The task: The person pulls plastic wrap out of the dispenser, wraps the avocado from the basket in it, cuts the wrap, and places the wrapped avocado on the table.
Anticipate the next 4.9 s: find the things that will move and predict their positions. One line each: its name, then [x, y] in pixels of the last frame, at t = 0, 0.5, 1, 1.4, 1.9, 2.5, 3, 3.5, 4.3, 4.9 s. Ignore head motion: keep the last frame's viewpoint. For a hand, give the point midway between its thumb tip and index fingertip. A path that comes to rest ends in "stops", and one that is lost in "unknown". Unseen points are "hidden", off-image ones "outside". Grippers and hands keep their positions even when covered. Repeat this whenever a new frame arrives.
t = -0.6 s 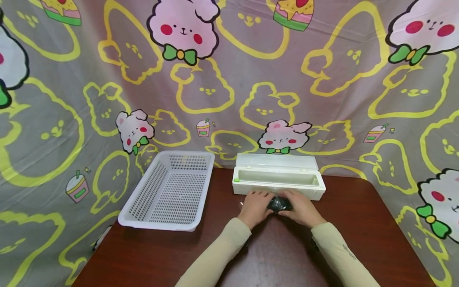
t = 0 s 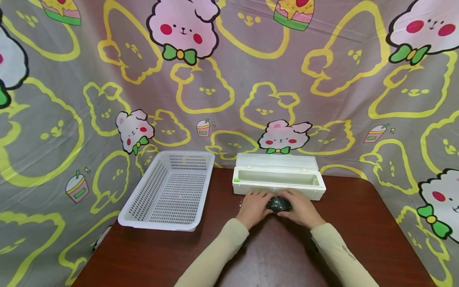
clear plastic wrap sheet: [277, 203] [277, 202] [276, 202] [273, 204] [264, 205] [264, 205] [264, 205] [263, 207] stops
left hand: [274, 203] [273, 203] [273, 203] [270, 202] [247, 177] [240, 179] [241, 179] [242, 182] stops

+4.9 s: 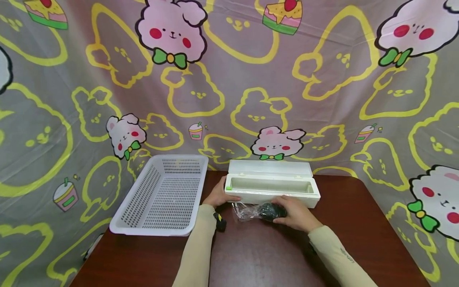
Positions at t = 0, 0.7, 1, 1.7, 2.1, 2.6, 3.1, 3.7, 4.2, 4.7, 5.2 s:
dark green avocado: [270, 211] [271, 214] [270, 223] stops
right hand: [272, 213] [271, 213] [259, 204] [237, 192] [235, 192] [238, 190] [238, 191] [239, 192] [243, 193] [257, 193] [259, 194]

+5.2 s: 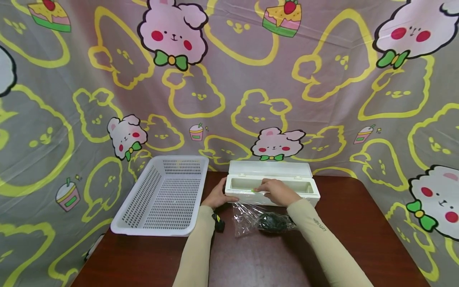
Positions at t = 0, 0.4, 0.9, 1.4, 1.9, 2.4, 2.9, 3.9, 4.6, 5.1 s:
right hand: [259, 194] [260, 194] [267, 194] [269, 194] [272, 194] [274, 195] [276, 195] [286, 196] [297, 197] [300, 196]

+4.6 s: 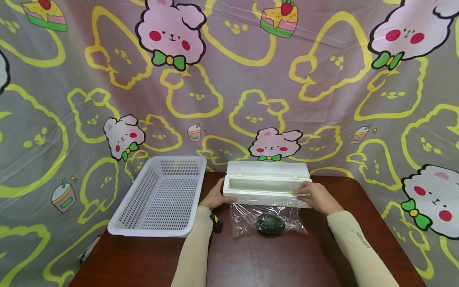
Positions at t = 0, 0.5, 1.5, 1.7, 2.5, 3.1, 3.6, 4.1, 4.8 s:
right hand: [295, 196] [297, 196] [306, 197] [308, 198] [312, 197] [309, 188] [309, 191] stops

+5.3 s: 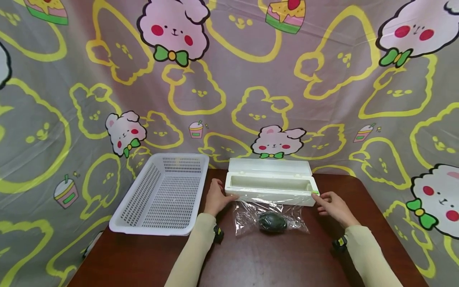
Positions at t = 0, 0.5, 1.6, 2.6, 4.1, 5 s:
dark green avocado: [273, 222] [273, 222] [273, 222] [273, 229] stops
clear plastic wrap sheet: [270, 215] [271, 214] [271, 215] [272, 222] [276, 236] [275, 232]
left hand: [230, 191] [234, 198] [244, 198] [244, 213] [242, 241] [241, 234]
right hand: [316, 197] [304, 202] [304, 198] [308, 211] [315, 237] [307, 234]

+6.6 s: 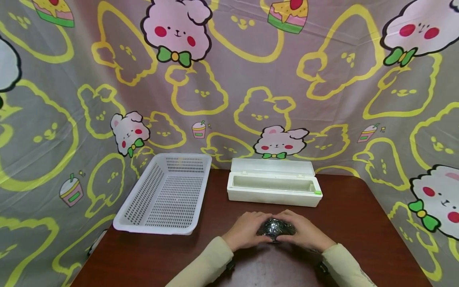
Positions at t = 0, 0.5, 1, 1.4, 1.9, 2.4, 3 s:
right hand: [273, 229] [273, 228] [273, 227] [275, 227] [275, 227] [274, 225] [274, 218]

